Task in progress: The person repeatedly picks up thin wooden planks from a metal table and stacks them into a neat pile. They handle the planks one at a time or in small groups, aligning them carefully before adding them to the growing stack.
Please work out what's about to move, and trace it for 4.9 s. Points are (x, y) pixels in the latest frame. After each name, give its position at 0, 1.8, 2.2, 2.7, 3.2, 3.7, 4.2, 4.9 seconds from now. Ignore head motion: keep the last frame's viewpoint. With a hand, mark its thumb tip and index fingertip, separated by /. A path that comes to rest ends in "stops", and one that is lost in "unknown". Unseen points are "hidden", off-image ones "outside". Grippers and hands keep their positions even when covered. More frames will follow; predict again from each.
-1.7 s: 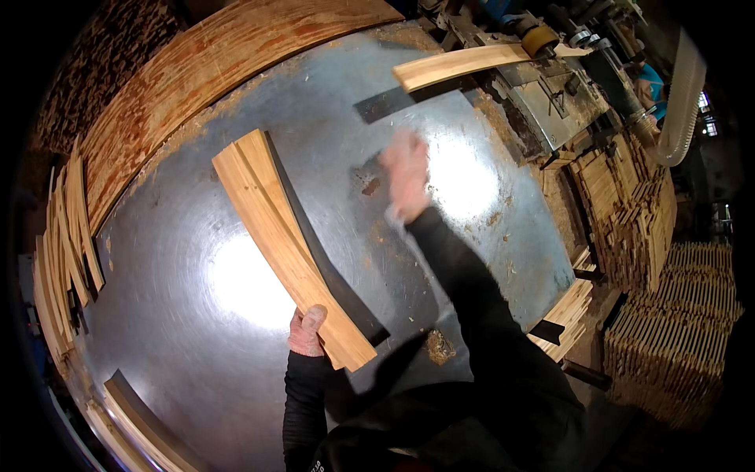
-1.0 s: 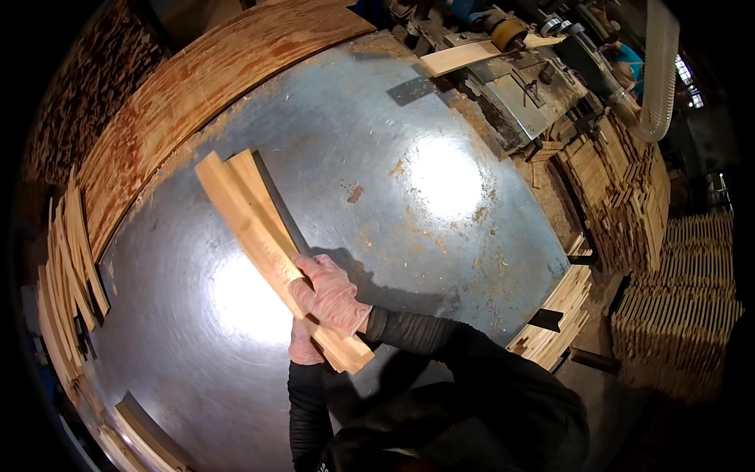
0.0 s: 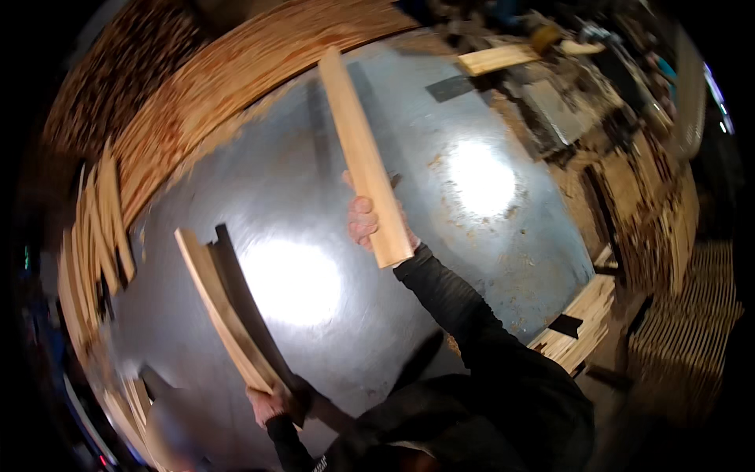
bundle of wooden planks: (230, 324) (220, 311) (140, 394) stops
thin wooden plank: (360, 159) (162, 347) (162, 347) (162, 347) (162, 347) hidden hidden hidden
stack of wooden planks: hidden (415, 105) (319, 176) (264, 272) (260, 278) (255, 276) stops
thin wooden plank: hidden hidden (482, 70) (423, 89) (268, 278) hidden hidden hidden
thin wooden plank: hidden hidden hidden hidden (483, 71) (429, 89) (263, 277) hidden
thin wooden plank: hidden hidden hidden hidden hidden hidden (486, 71) (400, 132)
left hand: (271, 381)/(247, 381) (268, 373)/(222, 362) (261, 321)/(221, 298) (294, 340)/(279, 333) (309, 338)/(274, 328) (297, 343)/(272, 330) (304, 342)/(264, 332) (304, 346)/(262, 337)
right hand: (372, 188)/(348, 176) (384, 149)/(417, 150) (316, 181)/(315, 173) (403, 92)/(402, 98) (292, 285)/(305, 286) (406, 97)/(401, 107) (310, 260)/(314, 251) (402, 134)/(382, 129)

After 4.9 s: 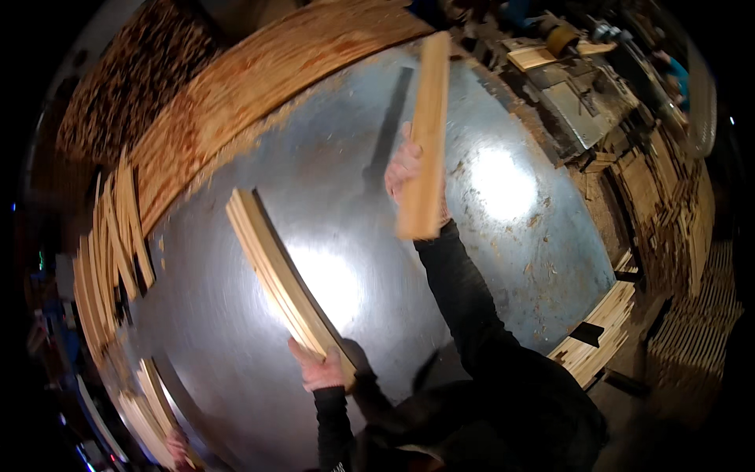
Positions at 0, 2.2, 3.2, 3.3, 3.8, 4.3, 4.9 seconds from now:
stack of wooden planks: (281, 283) (274, 297) (266, 307) (266, 309) (267, 304) (275, 323) (275, 323)
thin wooden plank: hidden (522, 60) (411, 145) (401, 158) (297, 248) (211, 354) (218, 397)
thin wooden plank: hidden hidden (504, 65) (504, 65) (504, 65) (504, 65) (340, 186)
left hand: (332, 348)/(289, 339) (317, 360)/(271, 347) (308, 358)/(267, 355) (309, 357)/(267, 354) (326, 345)/(273, 340) (216, 400)/(204, 396) (293, 369)/(249, 358)
right hand: (429, 136)/(408, 131) (396, 161)/(393, 167) (417, 144)/(390, 128) (410, 154)/(378, 140) (324, 243)/(298, 258) (373, 155)/(378, 165) (340, 143)/(344, 142)

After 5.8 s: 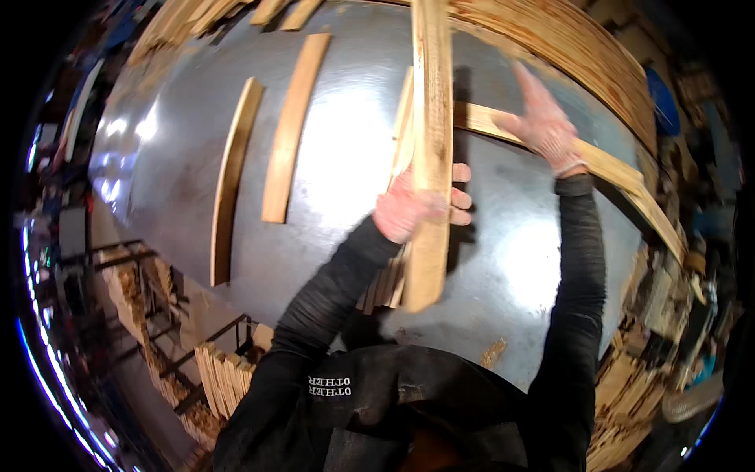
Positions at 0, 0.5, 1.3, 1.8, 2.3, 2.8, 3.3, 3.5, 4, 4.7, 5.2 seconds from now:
stack of wooden planks: (399, 165) (399, 165) (386, 170) (363, 186) stops
reddish wooden plank: (293, 124) (293, 124) (293, 124) (293, 124) (293, 124) (293, 124) (288, 124) (302, 127) (278, 155) (295, 143) (293, 145)
thin wooden plank: (432, 153) (245, 170) hidden hidden hidden hidden hidden hidden hidden hidden hidden
thin wooden plank: (554, 144) (503, 167) (441, 179) (402, 187) stops
thin wooden plank: (661, 224) (661, 224) (601, 247) (511, 168) (433, 209) stops
thin wooden plank: hidden hidden (644, 223) (601, 201) (556, 213) (418, 156) (295, 135) (311, 134) hidden hidden hidden
thin wooden plank: hidden hidden hidden (672, 245) (672, 245) (672, 245) (570, 168) (574, 198) (343, 165) hidden hidden
thin wooden plank: hidden hidden hidden hidden hidden hidden (654, 224) (654, 224) (654, 224) (589, 186) (558, 166)
knotty wooden plank: hidden hidden hidden hidden hidden hidden hidden hidden (672, 247) (640, 206) (599, 183)
left hand: (441, 203)/(443, 150) (261, 231)/(255, 209) (363, 247)/(342, 196) (454, 246)/(442, 223) (422, 244)/(399, 213) (399, 222)/(386, 200) (266, 192)/(252, 171) (296, 183)/(286, 174) (263, 215)/(255, 207) (269, 242)/(245, 212) (272, 242)/(247, 216)
right hand: (505, 122)/(510, 77) (507, 153)/(500, 135) (532, 233)/(551, 202) (570, 193)/(592, 164) (581, 169)/(548, 167) (524, 147)/(541, 113) (560, 162)/(564, 160) (608, 123)/(573, 131) (364, 58)/(358, 66) (589, 204)/(612, 170) (548, 166)/(570, 141)

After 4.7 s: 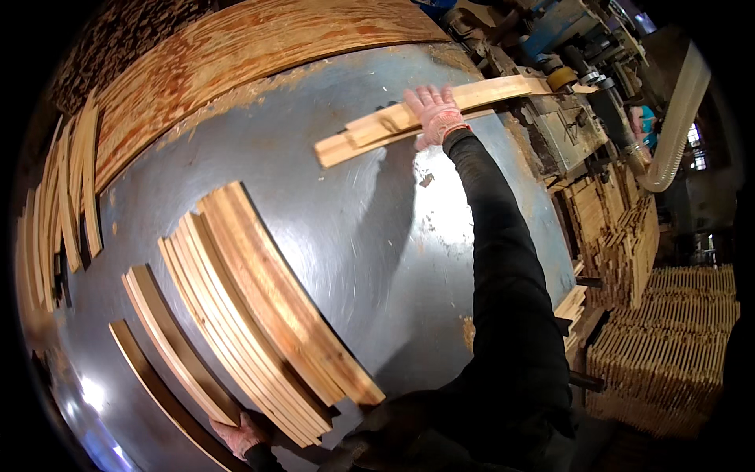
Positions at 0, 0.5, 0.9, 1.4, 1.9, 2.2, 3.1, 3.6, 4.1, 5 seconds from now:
stack of wooden planks: (236, 330) (236, 330) (236, 330) (236, 330) (236, 330) (236, 330) (243, 332) (219, 333) (228, 332) (228, 332)
reddish wooden plank: (177, 348) (176, 353) (189, 380) (106, 429) (118, 444) (83, 413) stops
thin wooden plank: (269, 301) (269, 301) (269, 301) (269, 301) (269, 301) (269, 301) (269, 301) (255, 324) hidden hidden
thin wooden plank: (295, 295) (295, 295) (295, 295) hidden hidden hidden (284, 320) (268, 332) hidden hidden
thin wooden plank: (395, 133) (343, 162) (343, 206) (309, 311) (302, 262) (308, 246) (284, 359) (262, 371) (251, 331) hidden
knotty wooden plank: (454, 99) (386, 140) (404, 239) hidden hidden hidden (292, 364) (272, 366) (267, 336) (259, 374)
left hand: (241, 419)/(206, 417) (242, 417)/(211, 418) (248, 418)/(224, 419) (155, 448)/(146, 454) (161, 456)/(163, 466) (107, 420)/(111, 432) (266, 367)/(226, 359) (264, 373)/(213, 370) (287, 377)/(234, 370) (208, 436)/(186, 420)
right hand: (416, 139)/(407, 91) (349, 155)/(347, 113) (384, 222)/(378, 169) (309, 294)/(319, 244) (322, 290)/(335, 238) (331, 287)/(342, 241) (285, 329)/(284, 292) (248, 324)/(247, 313) (274, 304)/(257, 299) (232, 333)/(257, 306)

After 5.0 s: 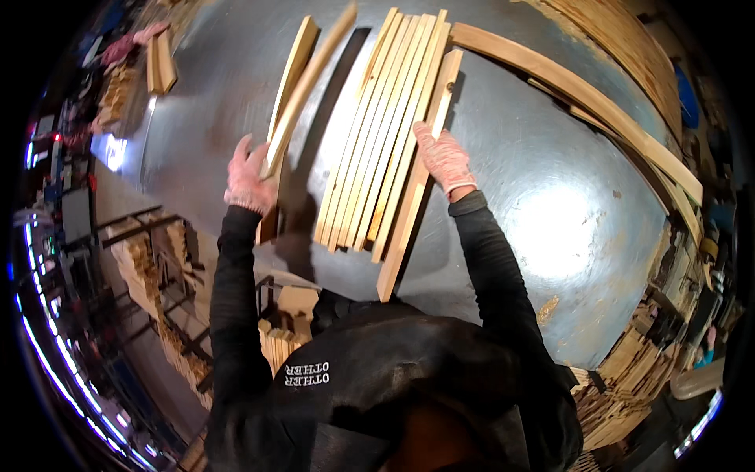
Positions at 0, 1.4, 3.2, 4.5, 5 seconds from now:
stack of wooden planks: (380, 130) (394, 130) (302, 143) stops
knotty wooden plank: (421, 171) (428, 155) (332, 163) stops
bundle of wooden planks: (566, 83) (566, 83) (462, 188) (486, 242) (449, 179)
thin wooden plank: hidden hidden (579, 201) (536, 239) (536, 239)
left hand: (267, 176)/(267, 143) (299, 155)/(286, 130) (532, 239)/(526, 223) (323, 241)/(292, 216) (416, 218)/(420, 219)
right hand: (418, 125)/(443, 134) (403, 169)/(451, 155) (513, 315)/(519, 302) (497, 256)/(489, 233) (419, 236)/(439, 212)

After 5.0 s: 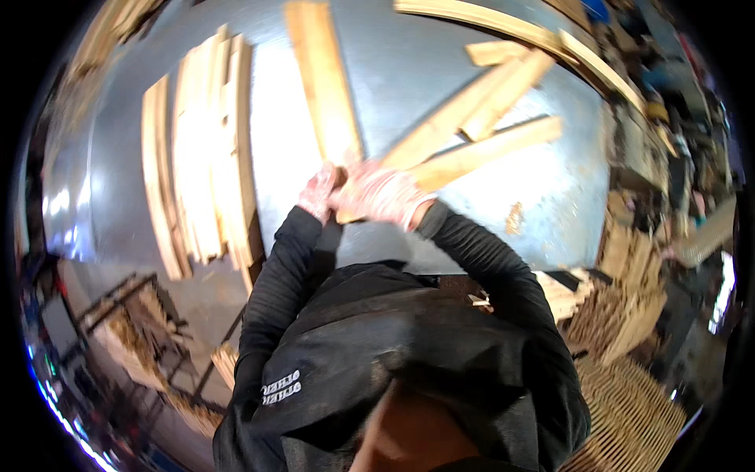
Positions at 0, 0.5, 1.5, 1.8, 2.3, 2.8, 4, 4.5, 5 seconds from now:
thin wooden plank: (162, 177) (162, 177) (162, 177) (162, 177) (162, 177) (162, 177) (159, 155) (143, 187) (128, 193)
bundle of wooden planks: (324, 94) (313, 112) (363, 104) (315, 114) (298, 83) (120, 148) (98, 200) stops
thin wooden plank: (442, 124) (442, 124) (358, 100) (298, 114) hidden hidden hidden hidden hidden
thin wooden plank: (478, 156) (478, 156) (478, 156) (475, 171) (314, 84) hidden hidden hidden hidden
knotty wooden plank: hidden hidden outside outside outside (201, 3) (326, 71) (292, 113) (289, 144)
left hand: (335, 166)/(343, 169) (329, 189)/(317, 185) (333, 212)/(307, 189) (317, 226)/(298, 207) (328, 197)/(278, 177) (162, 227)/(133, 232) (185, 219)/(159, 207) (161, 210)/(152, 208) (257, 212)/(226, 181)
right hand: (340, 177)/(355, 151) (487, 120)/(510, 113) (412, 169)/(424, 120) (462, 186)/(454, 143) (312, 8)/outside (236, 8)/outside (362, 157)/(371, 155) (306, 214)/(318, 209) (290, 252)/(307, 237)

